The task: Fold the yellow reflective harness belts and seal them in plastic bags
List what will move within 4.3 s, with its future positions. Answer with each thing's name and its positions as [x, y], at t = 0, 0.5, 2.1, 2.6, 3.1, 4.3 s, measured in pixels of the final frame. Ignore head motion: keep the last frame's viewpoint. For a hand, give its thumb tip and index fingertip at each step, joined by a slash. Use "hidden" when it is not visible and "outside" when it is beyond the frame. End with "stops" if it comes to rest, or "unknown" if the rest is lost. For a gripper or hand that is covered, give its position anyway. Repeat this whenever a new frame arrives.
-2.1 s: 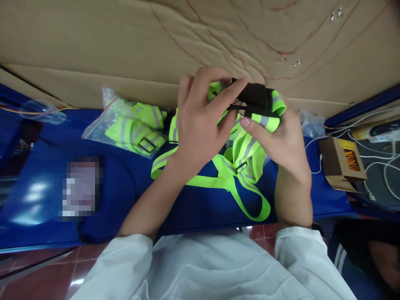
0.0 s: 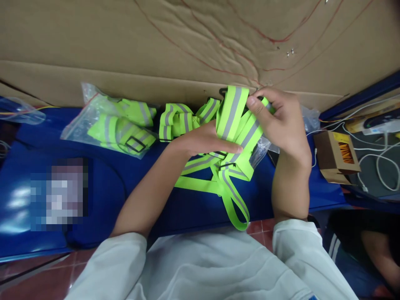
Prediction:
yellow reflective harness belt: [234, 142] [241, 144] [252, 130] [258, 123] [237, 137] [237, 130]
left hand: [243, 152]/[247, 136] [248, 157]/[249, 147] [254, 155]/[257, 141] [263, 160]/[264, 161] [253, 155]/[246, 162] [254, 154]/[243, 166]
right hand: [247, 97]/[244, 109] [249, 105]/[250, 109] [257, 101]/[256, 91] [260, 96]/[268, 78] unknown

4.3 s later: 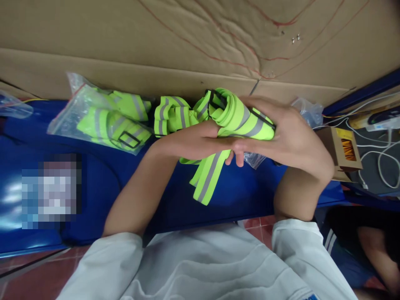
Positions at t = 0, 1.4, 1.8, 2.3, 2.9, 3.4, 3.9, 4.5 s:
yellow reflective harness belt: [234, 125] [218, 123] [225, 110] [254, 100] [246, 88] [261, 78] [247, 81] [220, 118]
left hand: [252, 151]/[241, 164] [231, 149]/[232, 140] [235, 145]/[241, 131] [244, 153]/[246, 134] [226, 141]/[225, 127] [216, 129]/[219, 114] [241, 151]/[243, 134] unknown
right hand: [233, 139]/[226, 108] [210, 129]/[216, 97] [220, 107]/[230, 82] [257, 87]/[256, 81] [256, 78]/[273, 43] [268, 72]/[298, 21] [240, 112]/[279, 44] [225, 99]/[213, 102]

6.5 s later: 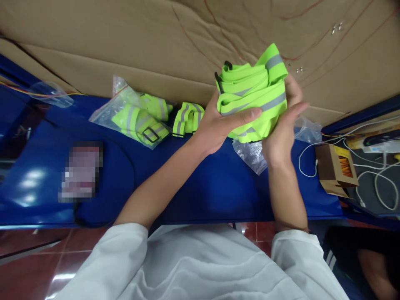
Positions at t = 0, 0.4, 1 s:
yellow reflective harness belt: [251, 96] [198, 144] [217, 200]
clear plastic bag: [250, 155] [252, 150] [222, 154]
left hand: [263, 110]/[257, 77] [213, 149]/[206, 130] [223, 209]/[221, 183]
right hand: [255, 125]/[249, 114] [272, 161]/[263, 158] [232, 176]/[214, 174]

